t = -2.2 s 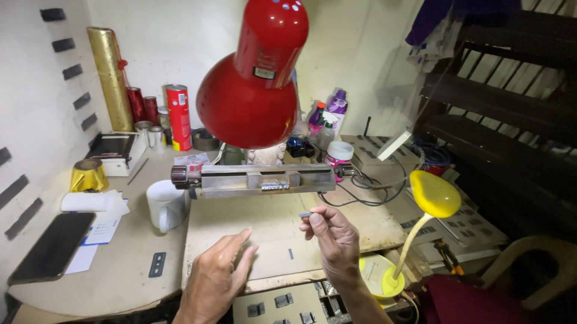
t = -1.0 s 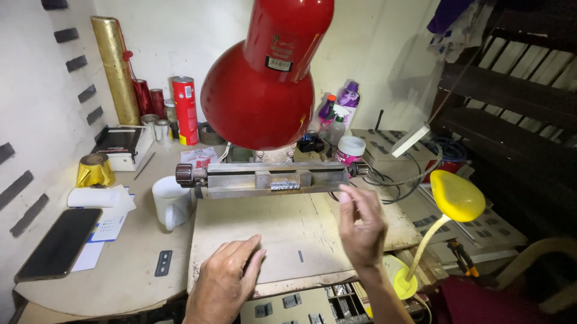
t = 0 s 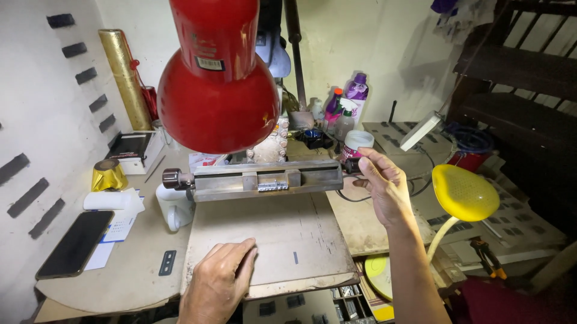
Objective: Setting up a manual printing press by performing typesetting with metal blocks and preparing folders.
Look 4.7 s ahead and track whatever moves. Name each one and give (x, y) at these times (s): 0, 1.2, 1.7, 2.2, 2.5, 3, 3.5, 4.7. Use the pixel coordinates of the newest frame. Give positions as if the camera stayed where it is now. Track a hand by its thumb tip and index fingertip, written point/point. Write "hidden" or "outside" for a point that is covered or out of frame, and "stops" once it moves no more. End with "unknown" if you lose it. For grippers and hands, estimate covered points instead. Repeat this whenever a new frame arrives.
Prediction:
small metal spacer: hidden (286, 185) (283, 186) (282, 186) (282, 185) (270, 241) (268, 260) hidden
left hand: (255, 256)/(254, 240) (256, 254)/(254, 241) (255, 254)/(255, 242) (255, 254)/(255, 242) (255, 255)/(254, 242) (254, 254)/(253, 240) (253, 255)/(253, 240) (283, 257)/(286, 240)
right hand: (363, 163)/(359, 152) (291, 193)/(283, 179) (290, 192)/(281, 185) (291, 191)/(283, 187) (292, 191)/(284, 188) (274, 246)/(272, 245) (297, 255)/(293, 248) (294, 251)/(290, 237)

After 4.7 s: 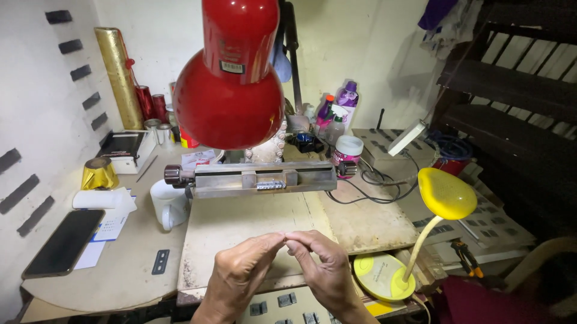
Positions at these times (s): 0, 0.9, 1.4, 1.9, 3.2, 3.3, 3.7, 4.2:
left hand: (278, 252)/(283, 235) (273, 260)/(267, 258) (273, 259)/(266, 255) (272, 260)/(266, 255) (276, 263)/(268, 255) (276, 263)/(268, 256) (276, 262)/(267, 258) (274, 263)/(265, 260)
right hand: (289, 246)/(285, 233) (292, 195)/(291, 186) (287, 195)/(286, 186) (336, 185)/(335, 174) (366, 160)/(359, 154) (362, 168)/(358, 161) (299, 196)/(295, 186) (294, 196)/(288, 186)

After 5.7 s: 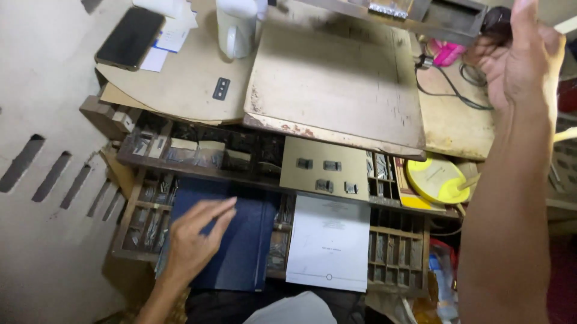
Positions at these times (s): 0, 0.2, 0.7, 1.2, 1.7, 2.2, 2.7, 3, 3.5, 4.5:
dark type holder clamp knob: (498, 23) (496, 23) (494, 27) (484, 30) stops
wooden type drawer: (279, 165) (279, 165) (279, 165) (279, 165) (269, 174) (273, 171) (275, 175) (278, 174) (267, 153) (267, 153)
cardboard sheet with metal type: (325, 169) (325, 169) (325, 169) (325, 169) (325, 169) (325, 169) (325, 169) (325, 169) (325, 169) (319, 158)
left hand: (232, 217)/(233, 201) (218, 237)/(222, 224) (210, 165)/(214, 155) (199, 174)/(197, 165) (138, 164)/(148, 157) (133, 161)/(129, 165) (146, 150)/(149, 149) (152, 145)/(154, 143) (192, 163)/(183, 159) (280, 162)/(277, 151)
right hand: outside/(497, 24) (509, 13)/(512, 4) (502, 20)/(507, 8) (534, 59)/(528, 41) (439, 223)/(429, 220) (438, 220)/(431, 213) (438, 206)/(431, 205) (438, 198)/(435, 202) (419, 198)/(411, 197) (365, 165)/(360, 159)

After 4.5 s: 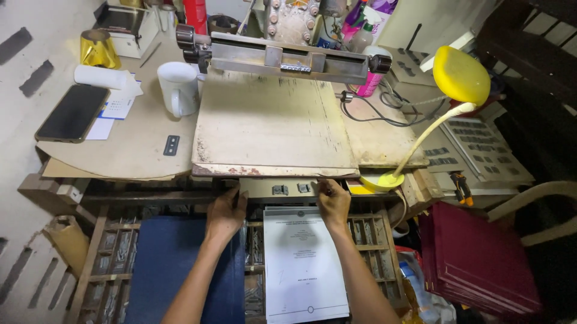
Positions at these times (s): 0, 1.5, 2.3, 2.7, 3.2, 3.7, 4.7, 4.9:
cardboard sheet with metal type: (279, 188) (267, 185) (276, 190) (272, 189) (269, 187) (269, 189) (266, 178) (266, 178)
left hand: (243, 199)/(239, 190) (260, 194)/(261, 189) (271, 201)/(277, 189) (279, 205)/(284, 195) (278, 211)/(283, 195) (278, 209)/(282, 199) (203, 312)/(200, 286) outside/(187, 301)
right hand: (321, 187)/(316, 183) (274, 192)/(272, 190) (320, 191)/(317, 192) (305, 203)/(303, 199) (293, 192)/(290, 190) (295, 197)/(291, 192) (325, 288)/(332, 271) (325, 293)/(331, 274)

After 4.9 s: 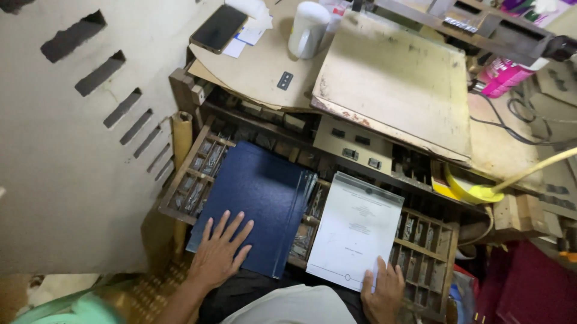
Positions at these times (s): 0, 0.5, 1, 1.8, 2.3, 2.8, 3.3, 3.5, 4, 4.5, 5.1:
navy blue folder: (252, 210) (253, 207) (252, 205) (231, 200) (205, 208) (249, 253) (313, 233) (365, 180) (382, 89) stops
white mug: (308, 30) (308, 30) (308, 30) (308, 30) (308, 30) (308, 30) (308, 30) (308, 30) (308, 30) (309, 24) (258, 35)
left hand: (248, 249)/(251, 222) (228, 225)/(197, 195) (207, 217)/(199, 209) (181, 199)/(170, 197) (161, 195)/(165, 201) (222, 241)/(241, 238) (214, 195)/(257, 237) (262, 180)/(271, 166) (284, 91)/(279, 68) (312, 30)/(289, 14) (252, 34)/(242, 22)
right hand: (368, 273)/(380, 259) (367, 276)/(382, 262) (371, 272)/(385, 261) (369, 273)/(385, 260) (369, 274)/(384, 261) (370, 261)/(383, 239) (397, 251)/(407, 276) (465, 210)/(445, 205) (516, 105)/(487, 116) (455, 70)/(454, 76) (483, 68)/(475, 72)

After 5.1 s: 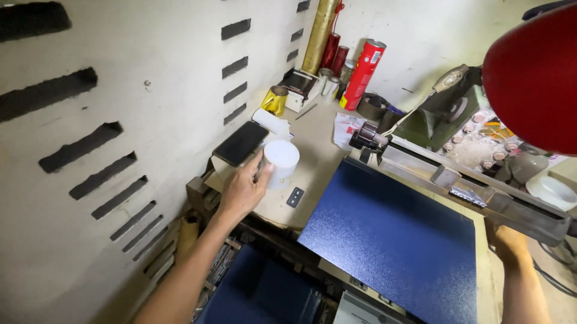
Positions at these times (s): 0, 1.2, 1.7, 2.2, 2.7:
navy blue folder: (397, 236) (405, 245) (389, 260) (383, 289) (390, 307)
white mug: (279, 163) (295, 184) stops
beige sliding press bed: (406, 229) hidden (406, 259) (419, 294) (418, 284)
left hand: (272, 166)/(265, 151) (377, 257)/(373, 268) (371, 289)/(377, 287) (349, 323)/(382, 315) (386, 191)/(380, 157)

